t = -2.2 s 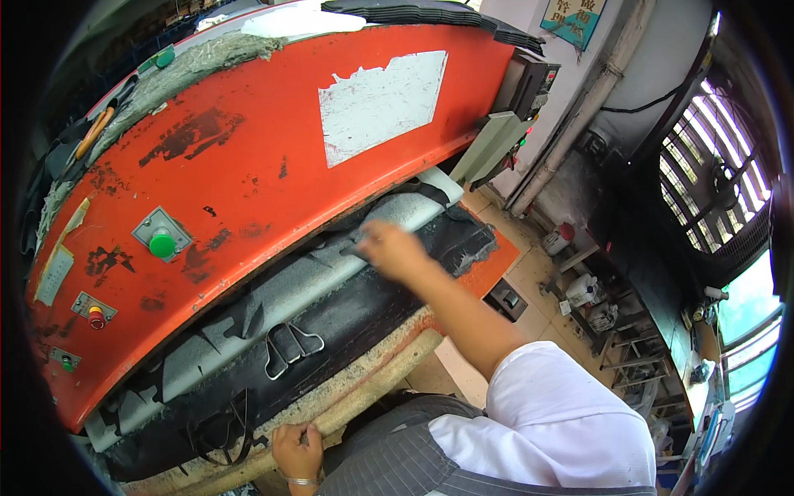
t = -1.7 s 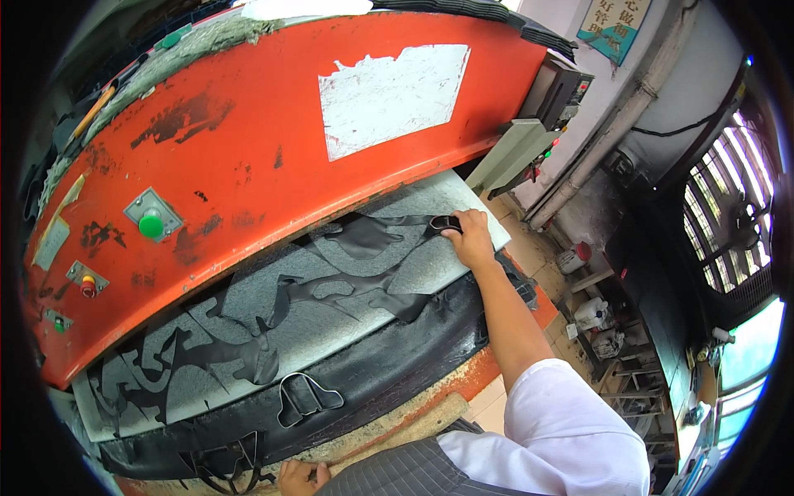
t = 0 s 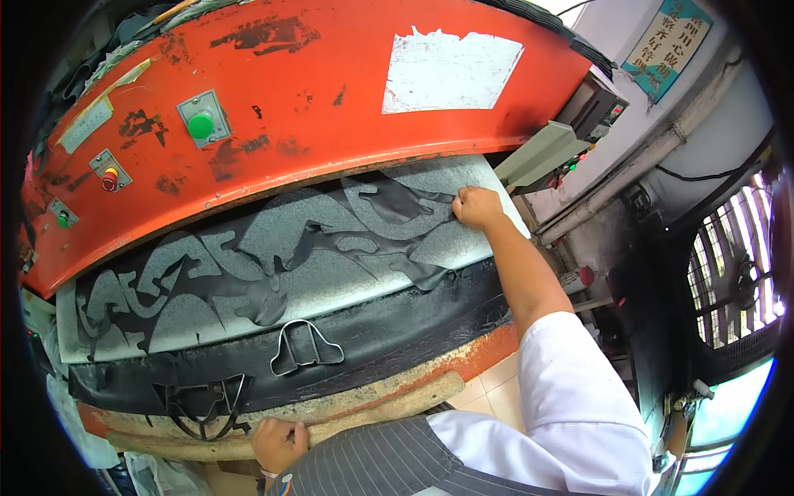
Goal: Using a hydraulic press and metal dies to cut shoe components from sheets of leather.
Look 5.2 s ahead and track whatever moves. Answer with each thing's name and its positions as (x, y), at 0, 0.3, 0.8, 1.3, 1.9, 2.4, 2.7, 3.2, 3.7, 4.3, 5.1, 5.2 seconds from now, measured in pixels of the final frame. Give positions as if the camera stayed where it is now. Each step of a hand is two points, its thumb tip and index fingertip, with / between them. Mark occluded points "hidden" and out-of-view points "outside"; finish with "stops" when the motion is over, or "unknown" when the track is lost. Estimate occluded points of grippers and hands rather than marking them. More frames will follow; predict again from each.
small curved metal cutting die: (457, 206) (507, 206) (395, 207) (400, 210) (393, 207) (393, 207) (393, 207) (419, 183) (402, 195) (411, 200) stops
left hand: (298, 428)/(295, 434) (299, 429)/(294, 434) (302, 428)/(296, 433) (301, 429)/(296, 434) (64, 282)/(50, 286) (256, 425)/(253, 419) (307, 437)/(303, 431) (304, 430)/(297, 430) (304, 430)/(298, 430) (82, 281)/(68, 282) (317, 447)/(314, 443) (320, 445)/(315, 444)
right hand: (456, 200)/(464, 202) (501, 187)/(504, 190) (391, 191)/(408, 201) (406, 231)/(408, 204) (194, 234)/(205, 192) (255, 322)/(261, 303) (362, 254)/(369, 248) (411, 177)/(417, 192) (399, 211)/(407, 187) (219, 222)/(236, 179) (366, 267)/(376, 257) (394, 241)/(410, 228)

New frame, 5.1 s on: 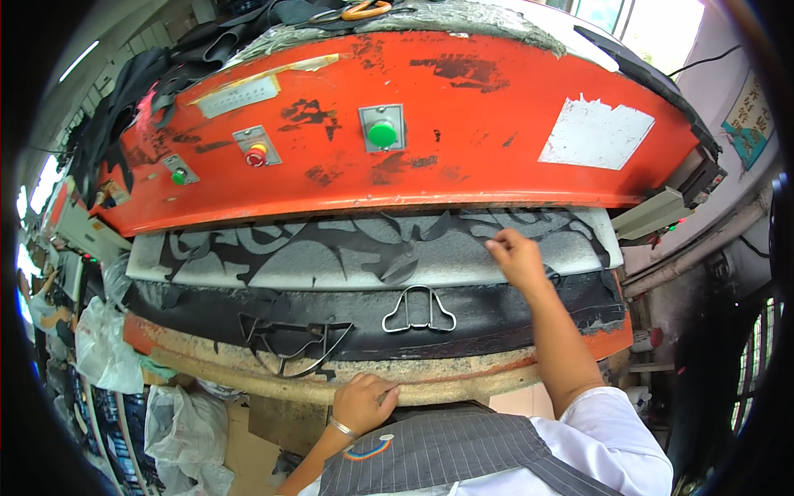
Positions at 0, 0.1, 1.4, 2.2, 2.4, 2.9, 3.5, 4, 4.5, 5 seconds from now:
small curved metal cutting die: (525, 205) (525, 205) (334, 237) (326, 234) (326, 234) (326, 234) (326, 234) (328, 238) (222, 252) (209, 246)
left hand: (397, 391)/(394, 388) (399, 391)/(394, 389) (244, 351)/(244, 349) (216, 292)/(217, 295) (179, 203)/(185, 208) (218, 323)/(214, 328) (228, 361)/(228, 362) (220, 241)/(223, 234) (225, 245)/(227, 240) (191, 229)/(193, 228)
right hand: (489, 243)/(497, 239) (513, 230)/(525, 224) (340, 252)/(338, 226) (343, 236)/(350, 205) (383, 132)/(417, 111) (368, 156)/(400, 128) (351, 246)/(365, 225) (334, 251)/(349, 237) (235, 264)/(237, 244) (243, 232)/(257, 203)

